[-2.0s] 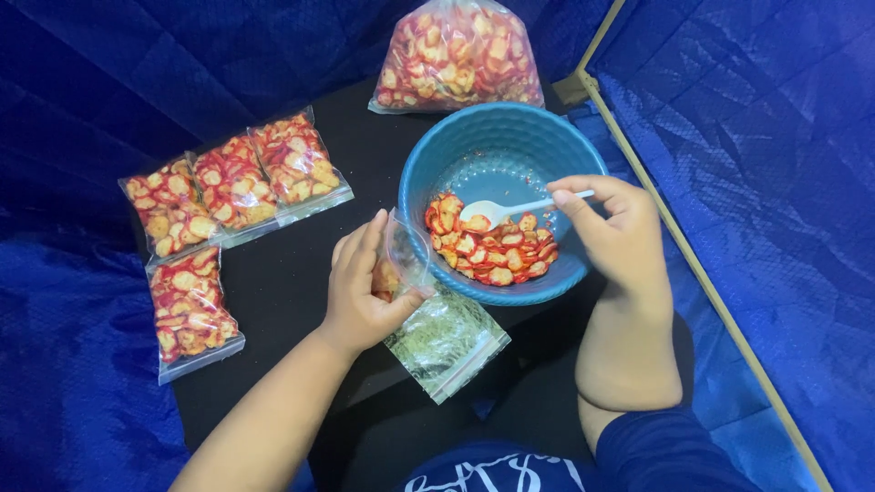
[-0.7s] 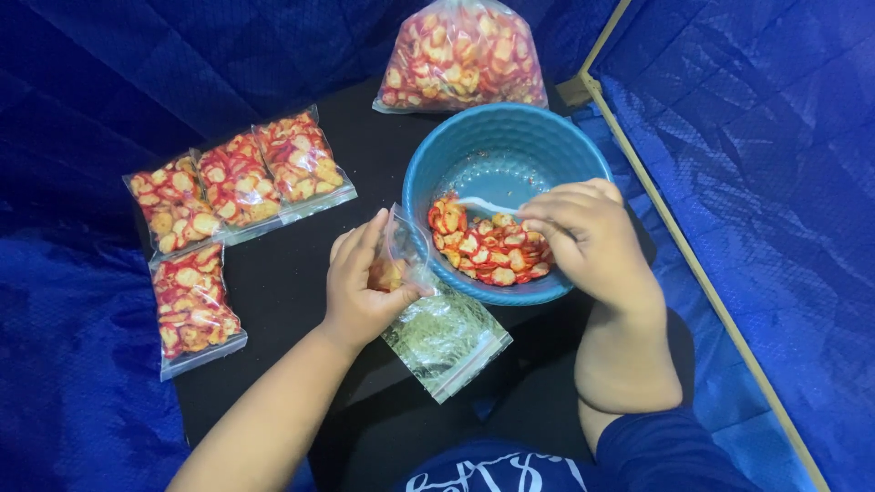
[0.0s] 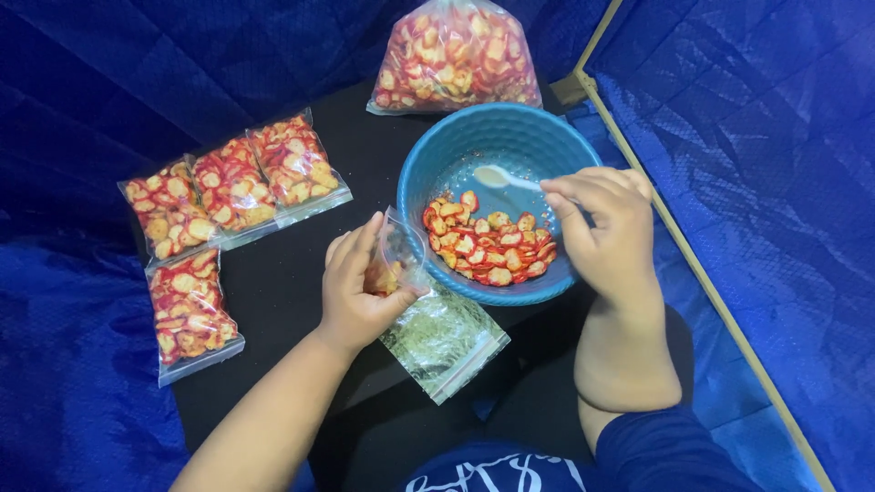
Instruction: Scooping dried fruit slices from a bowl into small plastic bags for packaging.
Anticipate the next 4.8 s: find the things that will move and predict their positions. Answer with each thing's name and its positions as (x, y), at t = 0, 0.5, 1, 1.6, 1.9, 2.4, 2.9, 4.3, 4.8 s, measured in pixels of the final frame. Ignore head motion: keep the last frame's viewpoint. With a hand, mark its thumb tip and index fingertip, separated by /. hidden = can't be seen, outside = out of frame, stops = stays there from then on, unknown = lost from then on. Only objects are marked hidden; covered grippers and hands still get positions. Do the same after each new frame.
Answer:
white plastic spoon: (517, 182) (515, 215) (521, 210) (525, 200) (508, 214) (506, 176) (486, 204) (470, 238) (468, 238)
right hand: (550, 193)/(541, 188) (560, 204)/(555, 206) (558, 200)/(553, 200) (580, 187)/(577, 171) (573, 211)/(571, 200) (542, 194)/(536, 185) (523, 218)/(513, 213) (537, 262)/(517, 253) (536, 276)/(512, 272)

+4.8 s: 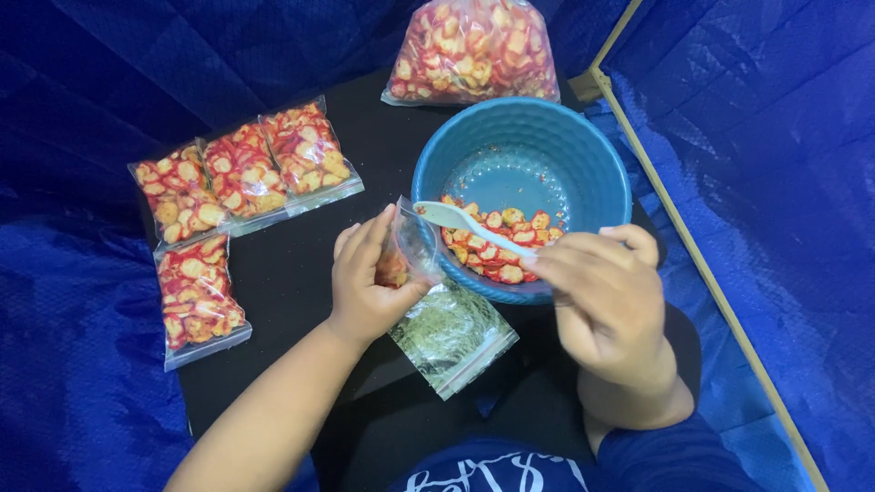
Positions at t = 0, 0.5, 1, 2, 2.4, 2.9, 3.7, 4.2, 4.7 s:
white plastic spoon: (481, 231) (531, 190) (511, 206) (502, 210) (514, 206) (519, 201) (527, 192) (502, 203) (515, 203)
right hand: (549, 271)/(524, 266) (577, 199)/(558, 199) (564, 209)/(543, 210) (556, 215)/(529, 214) (582, 212)/(557, 204) (563, 209)/(548, 209) (574, 205)/(552, 207) (562, 203)/(534, 205) (591, 203)/(560, 200)

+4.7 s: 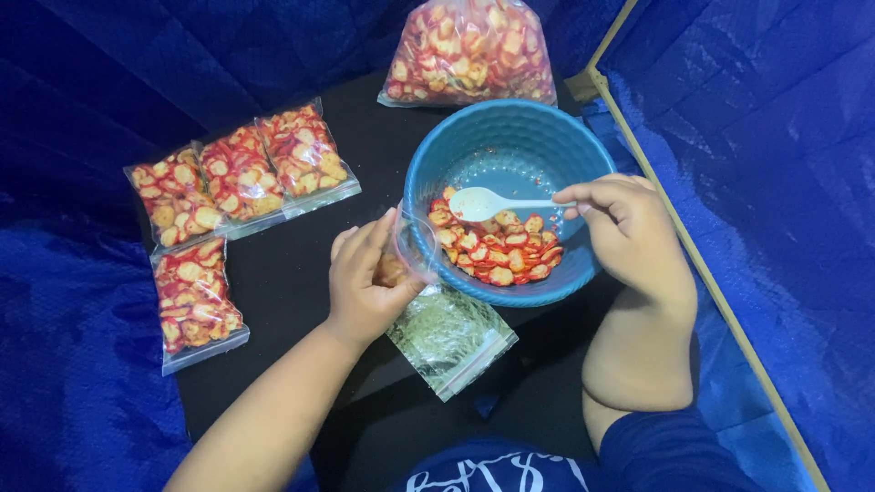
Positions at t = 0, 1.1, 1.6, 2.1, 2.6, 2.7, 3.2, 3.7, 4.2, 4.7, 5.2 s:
white plastic spoon: (514, 204) (513, 200) (481, 209) (510, 173) (510, 200) (512, 203) (479, 217) (509, 201) (544, 211) (494, 199) (509, 208)
right hand: (590, 203)/(560, 201) (589, 206)/(562, 203) (569, 225)/(535, 222) (570, 190)/(539, 184) (584, 201)/(550, 201) (585, 202)/(556, 202) (555, 232)/(526, 224) (589, 213)/(562, 208) (575, 209)/(567, 206) (538, 207)/(527, 204) (573, 204)/(556, 203)

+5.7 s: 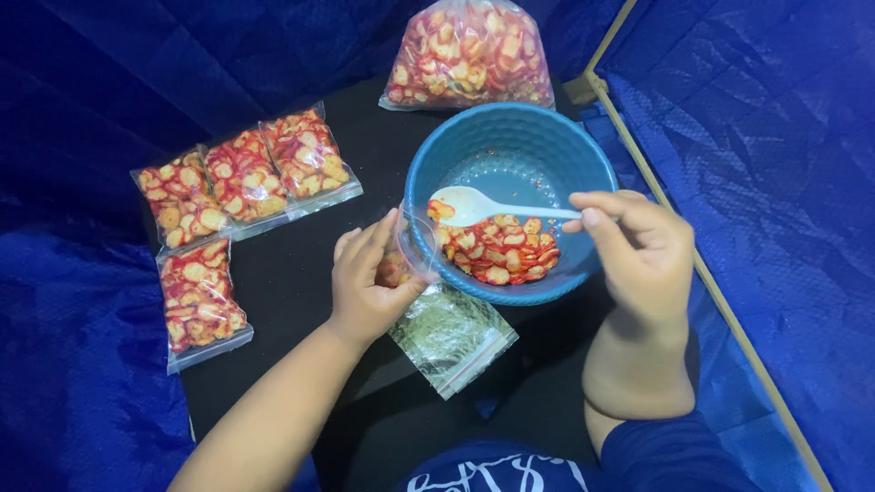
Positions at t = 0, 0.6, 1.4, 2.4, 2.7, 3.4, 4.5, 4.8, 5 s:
white plastic spoon: (506, 209) (509, 188) (496, 205) (507, 190) (481, 216) (502, 218) (473, 223) (511, 196) (517, 194)
right hand: (586, 214)/(574, 201) (580, 205)/(559, 193) (567, 211)/(540, 208) (587, 210)/(564, 203) (571, 234)/(539, 238) (573, 223)/(548, 225) (559, 241)/(532, 238) (590, 212)/(563, 209) (581, 203)/(557, 206)

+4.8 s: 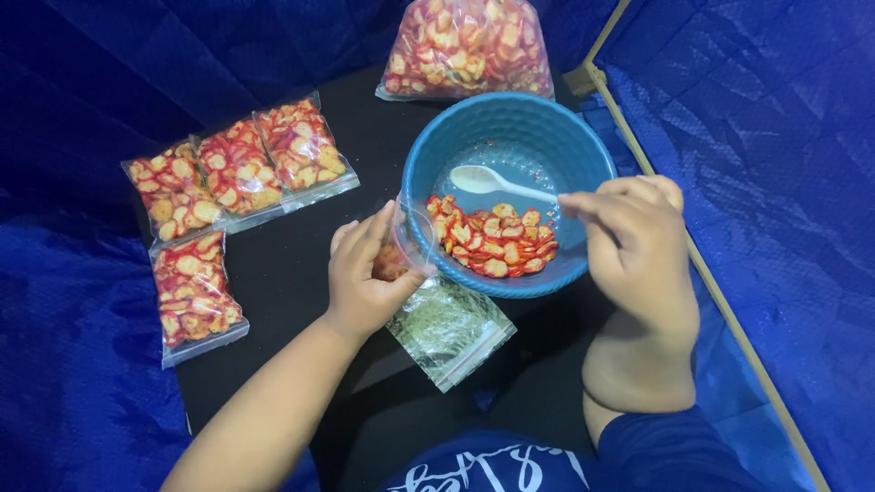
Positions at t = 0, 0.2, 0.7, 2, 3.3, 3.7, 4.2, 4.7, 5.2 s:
white plastic spoon: (510, 187) (515, 185) (510, 214) (507, 217) (570, 181) (584, 178) (572, 187) (536, 203) (510, 219)
right hand: (590, 203)/(562, 199) (580, 194)/(555, 197) (596, 215)/(562, 221) (587, 222)/(555, 218) (605, 175)/(589, 175) (615, 162)/(611, 165) (619, 162)/(611, 151) (605, 193)/(597, 192) (553, 253)/(548, 247)

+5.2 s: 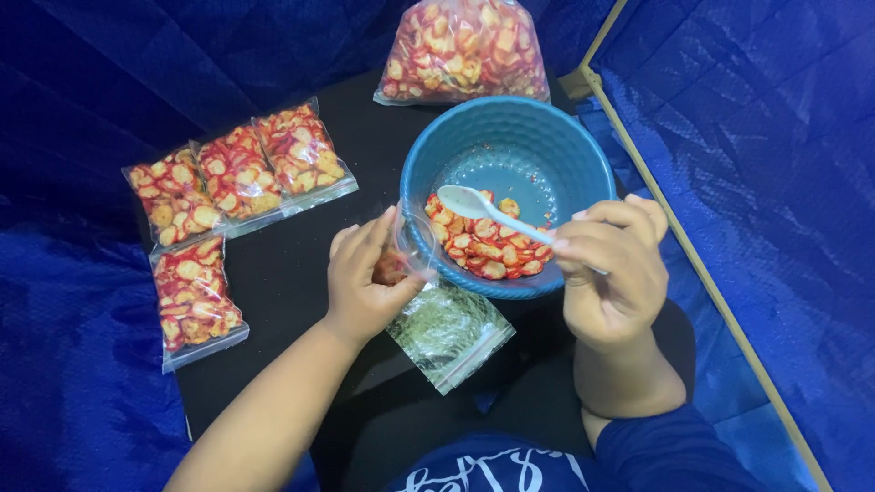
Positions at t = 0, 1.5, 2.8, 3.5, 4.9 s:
white plastic spoon: (506, 220) (532, 179) (502, 211) (512, 239) (546, 197)
right hand: (548, 253)/(543, 247) (561, 191)/(553, 187) (566, 214)/(562, 207) (557, 233)/(548, 238) (579, 188)/(571, 192)

